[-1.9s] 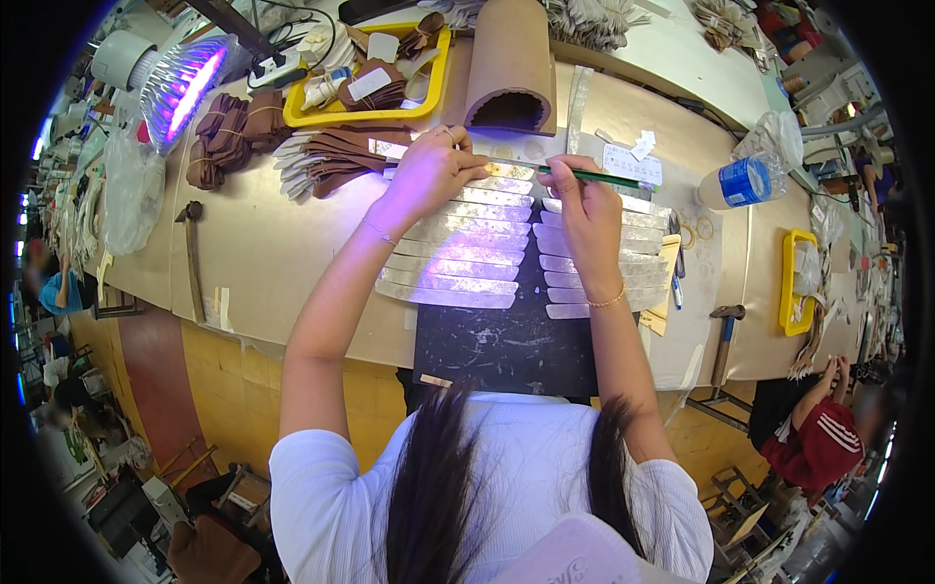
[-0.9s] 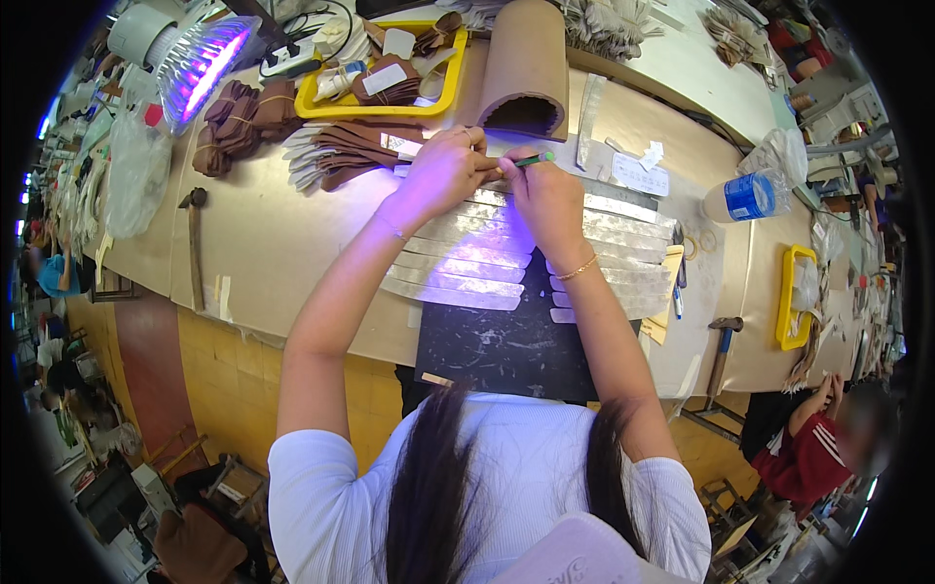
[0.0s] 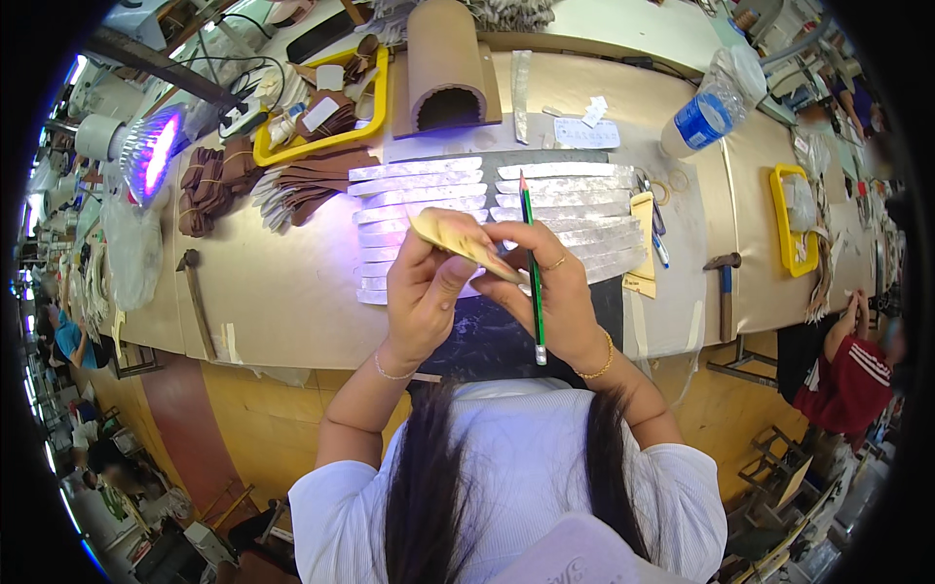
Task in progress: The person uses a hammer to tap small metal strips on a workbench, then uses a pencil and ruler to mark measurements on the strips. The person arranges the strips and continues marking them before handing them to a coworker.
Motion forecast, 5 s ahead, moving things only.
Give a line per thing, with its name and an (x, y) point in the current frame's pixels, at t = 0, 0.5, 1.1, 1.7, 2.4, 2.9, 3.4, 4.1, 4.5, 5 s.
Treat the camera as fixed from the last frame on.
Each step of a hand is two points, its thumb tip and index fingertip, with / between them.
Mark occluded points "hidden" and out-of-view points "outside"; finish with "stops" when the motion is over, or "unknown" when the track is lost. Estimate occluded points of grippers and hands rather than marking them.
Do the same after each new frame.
green pencil: (533, 270) (639, 280) (606, 284) (603, 284) (612, 286) (617, 311) (606, 317) (641, 308) (634, 304) (619, 303)
cream template ruler with red lettering: (465, 242) (599, 262) (587, 277) (583, 279) (587, 277) (588, 276) (588, 276) (586, 267) stops
left hand: (464, 262)/(478, 237) (512, 301)/(501, 262) (536, 307)/(529, 277) (535, 302)/(538, 267) (536, 298)/(538, 278) (529, 301)/(540, 291) (528, 303)/(542, 292) (531, 290)/(538, 281) stops
right hand: (474, 293)/(487, 233) (608, 285)/(609, 250) (587, 288)/(585, 271) (583, 292)/(582, 274) (588, 294)/(589, 273) (584, 292)/(583, 275) (575, 294)/(573, 287) (614, 279)/(598, 276) (604, 278)/(594, 272) (585, 279)/(582, 275)

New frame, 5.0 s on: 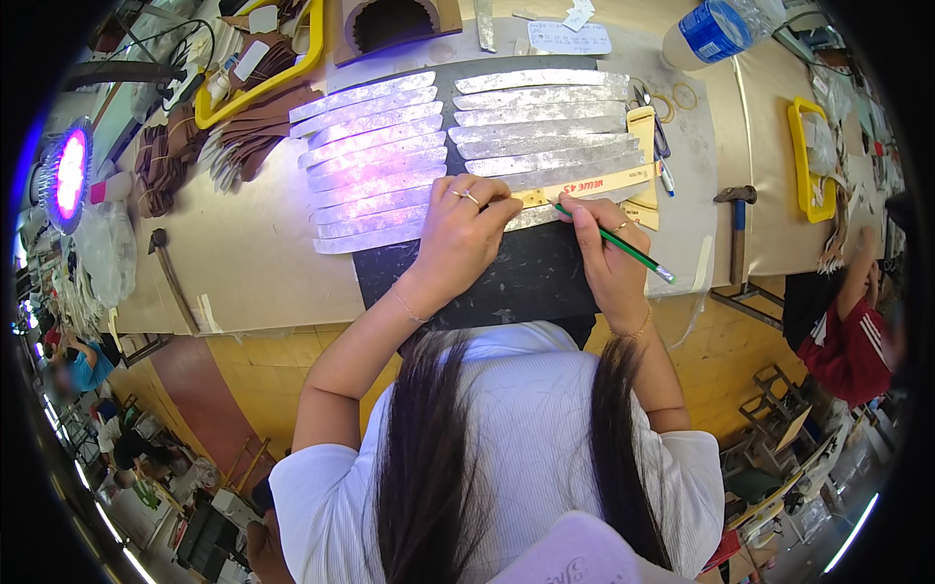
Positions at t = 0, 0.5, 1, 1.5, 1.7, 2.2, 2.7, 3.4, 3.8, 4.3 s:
green pencil: (614, 239) (594, 228) (632, 222) (621, 229) (619, 229) (604, 224) (588, 206) (620, 198) stops
cream template ruler with red lettering: (576, 188) (576, 189) (576, 177) (572, 174) (571, 175) (570, 174) (570, 173) (561, 156) stops
left hand: (510, 216)/(515, 207) (510, 216)/(515, 206) (508, 202)/(510, 194) (504, 197)/(505, 191) (503, 198)/(504, 192) (499, 199)/(505, 193) (501, 197)/(507, 191) (494, 177)/(495, 173) stops
right hand: (572, 210)/(568, 204) (551, 205)/(557, 205) (587, 187)/(577, 186) (578, 199)/(573, 195) (578, 200)/(573, 195) (565, 195)/(558, 187) (545, 181)/(550, 189) (575, 169)/(560, 177) stops

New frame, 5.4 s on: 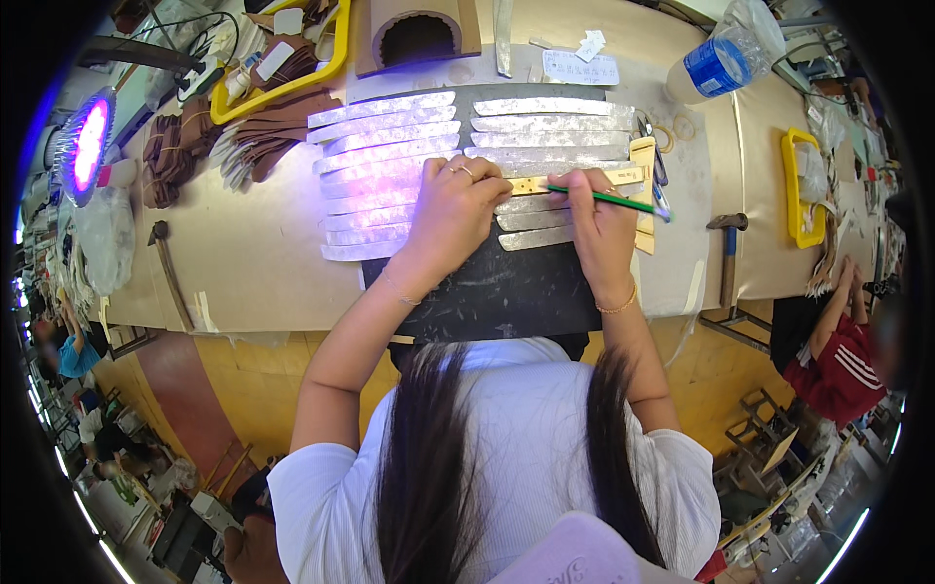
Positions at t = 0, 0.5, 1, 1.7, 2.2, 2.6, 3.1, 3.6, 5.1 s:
green pencil: (606, 199) (617, 213) (600, 203) (575, 178) (619, 188) (611, 189) (575, 162) (567, 156) (582, 141)
cream template ruler with red lettering: (567, 181) (562, 165) (564, 166) (563, 167) (556, 152) (556, 152) (556, 152) (555, 151) (563, 139)
left hand: (502, 195)/(504, 191) (498, 179)/(498, 172) (497, 180)/(498, 172) (486, 183)/(500, 175) (488, 167)/(491, 160) (488, 166)/(491, 160) (488, 164)/(490, 158) (486, 164)/(488, 158) (487, 147)/(499, 144)
right hand: (567, 174)/(558, 182) (582, 180)/(566, 180) (560, 174)/(554, 176) (534, 165)/(543, 178) (583, 157)/(568, 163) (570, 158)/(560, 165) (531, 147)/(536, 157) (524, 147)/(534, 157) (542, 128)/(546, 142)

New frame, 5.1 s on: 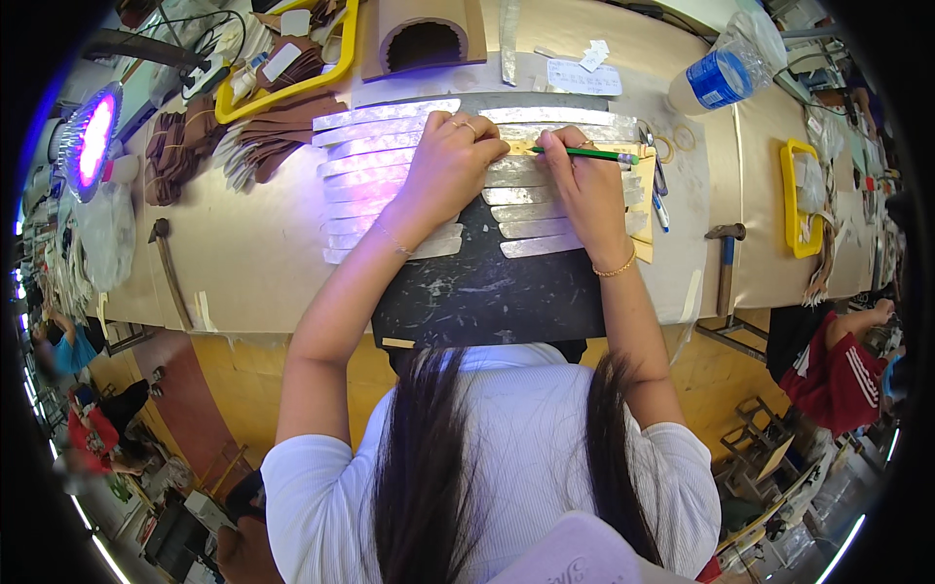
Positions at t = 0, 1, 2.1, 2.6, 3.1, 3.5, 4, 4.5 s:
green pencil: (584, 152) (573, 148) (611, 162) (598, 155) (578, 133) (572, 128) (643, 125) (632, 133)
cream template ruler with red lettering: (565, 149) (564, 147) (564, 134) (563, 133) (565, 131) (570, 131) (566, 112) (566, 114)
left hand: (491, 155)/(502, 152) (492, 157)/(502, 152) (501, 139)/(501, 134) (499, 138)/(501, 131) (494, 138)/(501, 135) (494, 139)/(500, 136) (494, 122)/(496, 117) (503, 123)/(501, 119)
right hand: (545, 138)/(548, 152) (538, 137)/(547, 151) (572, 132)/(561, 135) (556, 129)/(553, 136) (537, 120)/(548, 135) (529, 121)/(542, 135) (596, 95)/(579, 110) (588, 105)/(574, 122)

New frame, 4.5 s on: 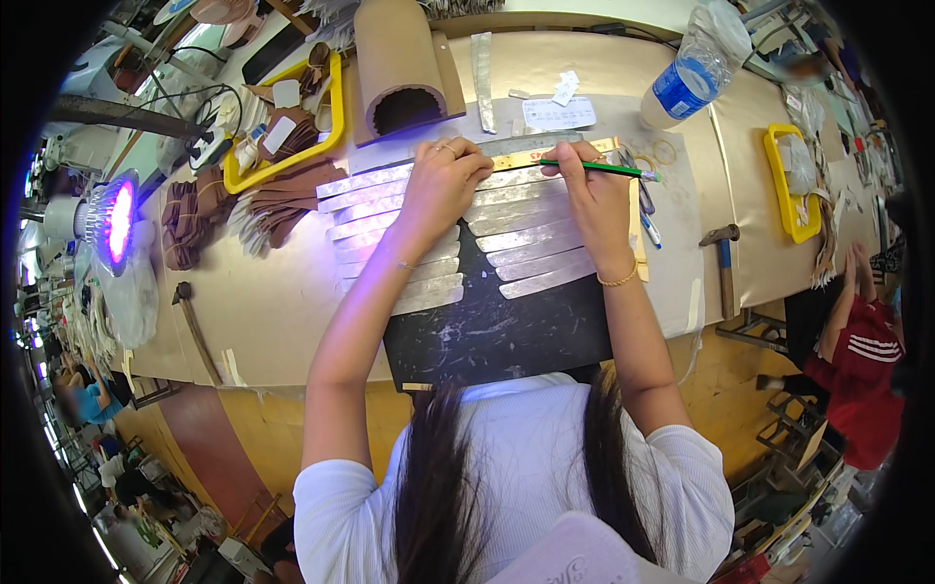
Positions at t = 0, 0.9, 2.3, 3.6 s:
green pencil: (599, 166) (552, 150) (680, 222) (660, 222)
cream template ruler with red lettering: (541, 156) (544, 153) (678, 212) (674, 222)
bunch of silver strips: (384, 235) (384, 235) (384, 235) (395, 298)
bunch of silver strips: (538, 222) (538, 222) (538, 222) (564, 271)
left hand: (488, 171)/(486, 167) (489, 167)/(487, 165) (450, 293)/(451, 275) (431, 306)/(423, 293)
right hand: (559, 144)/(551, 161) (518, 145)/(529, 156) (675, 205)/(675, 199) (559, 283)/(559, 268)

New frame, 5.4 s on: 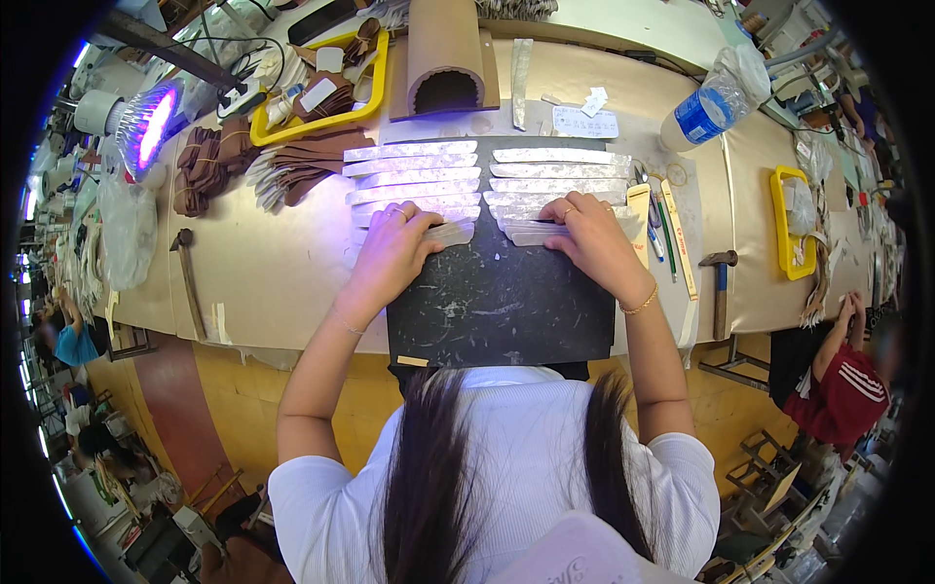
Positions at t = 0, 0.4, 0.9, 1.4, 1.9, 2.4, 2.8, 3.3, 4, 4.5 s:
bunch of silver strips: (416, 234) (418, 218) (417, 207) (419, 197) (420, 188) (417, 190) (414, 171) (414, 181) (408, 188) (470, 139)
bunch of silver strips: (565, 232) (570, 220) (565, 201) (561, 191) (566, 177) (568, 190) (568, 165) (564, 182) (556, 208) (507, 185)
left hand: (438, 244)/(436, 226) (441, 228)/(436, 211) (447, 214)/(444, 192) (448, 211)/(442, 188) (449, 199)/(446, 172) (448, 201)/(447, 170) (445, 184)/(446, 154) (448, 189)/(450, 163) (430, 200)/(444, 161) (481, 156)/(468, 112)
right hand: (551, 239)/(552, 223) (550, 227)/(550, 211) (551, 213)/(545, 196) (547, 208)/(543, 189) (547, 195)/(542, 173) (544, 199)/(538, 176) (546, 176)/(537, 156) (545, 200)/(533, 177) (535, 222)/(519, 193) (518, 208)/(509, 162)

